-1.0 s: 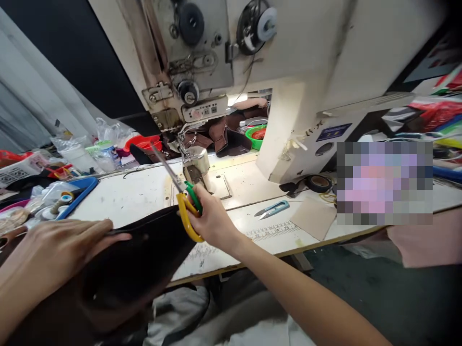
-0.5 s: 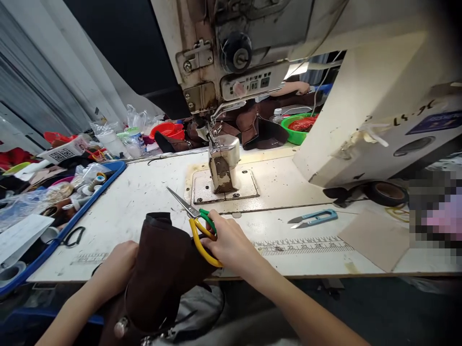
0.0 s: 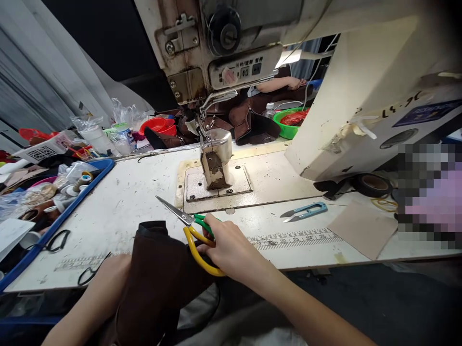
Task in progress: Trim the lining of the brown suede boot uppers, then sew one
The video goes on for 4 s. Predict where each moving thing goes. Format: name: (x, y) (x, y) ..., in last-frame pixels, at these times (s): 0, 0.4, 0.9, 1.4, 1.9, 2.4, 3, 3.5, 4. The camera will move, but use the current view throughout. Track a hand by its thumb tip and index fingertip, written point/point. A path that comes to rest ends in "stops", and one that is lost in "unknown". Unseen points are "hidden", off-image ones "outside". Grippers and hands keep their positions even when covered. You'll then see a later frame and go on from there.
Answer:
scissors with yellow and green handles: (191, 223) (204, 229) (263, 237) (258, 233) (247, 234) (224, 241) (214, 244) (209, 285) hidden
dark brown suede boot upper: (155, 286) (191, 301) (213, 300) (211, 303) (209, 305) (195, 311) (164, 305) (165, 318) hidden
thin black lining strip: hidden hidden hidden hidden (209, 242) (197, 236) (165, 223) (151, 226) hidden
left hand: (136, 260)/(134, 276) (193, 252)/(200, 245) (202, 251)/(208, 253) (199, 246)/(203, 251) (200, 243)/(201, 251) (194, 232)/(195, 241) (162, 214)/(167, 218) (132, 211)/(136, 209) unknown
right hand: (205, 247)/(208, 237) (218, 246)/(221, 239) (273, 241)/(281, 234) (271, 232)/(274, 220) (258, 236)/(265, 224) (235, 246)/(241, 231) (237, 230)/(227, 234) (206, 343)/(218, 301) unknown

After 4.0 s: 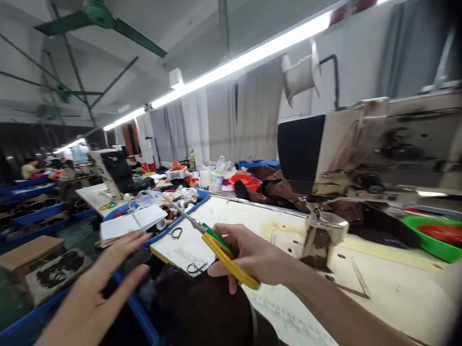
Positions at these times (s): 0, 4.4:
scissors with yellow and green handles: (209, 237) (230, 240)
dark brown suede boot upper: (206, 309) (175, 302)
right hand: (209, 280)/(221, 252) (230, 249)/(233, 249)

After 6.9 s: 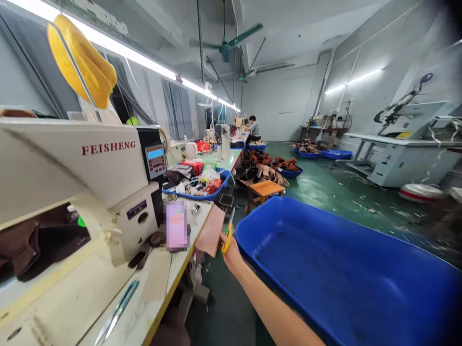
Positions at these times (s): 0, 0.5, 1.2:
scissors with yellow and green handles: (229, 234) (229, 208) hidden
brown suede boot upper with strap and black lining: (210, 231) (203, 222) (200, 220)
right hand: (218, 227)/(215, 225) (224, 211)/(227, 213) unknown

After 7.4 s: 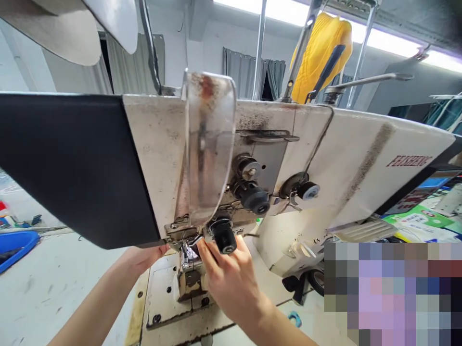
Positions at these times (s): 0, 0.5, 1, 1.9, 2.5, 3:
brown suede boot upper with strap and black lining: hidden (233, 257) (204, 279) (205, 281) (208, 283) (210, 288)
right hand: (210, 253)/(198, 250) (195, 281)/(179, 270) (209, 281)/(205, 251) (196, 285)/(200, 258) (200, 277)/(199, 259) (203, 283)/(195, 256)

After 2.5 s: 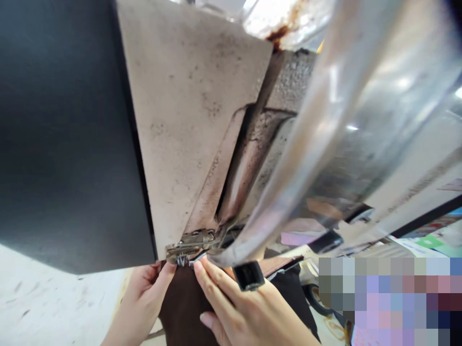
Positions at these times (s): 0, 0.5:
left hand: (177, 262)/(183, 272) (178, 260)/(178, 262)

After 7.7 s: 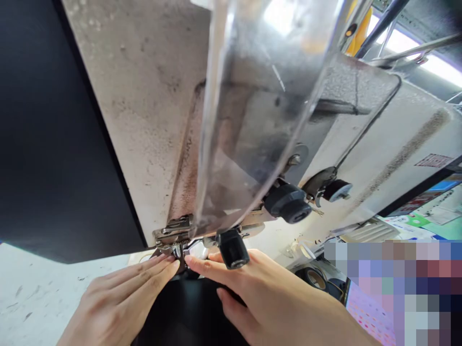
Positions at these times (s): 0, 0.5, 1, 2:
brown suede boot upper with strap and black lining: (191, 312) (203, 316) (191, 327) (183, 301)
left hand: (155, 295)/(178, 266) (163, 276)/(180, 273) (160, 300)/(175, 265) unknown
right hand: (232, 295)/(189, 264) (229, 259)/(235, 279) (195, 291)/(203, 290) (204, 272)/(192, 275)

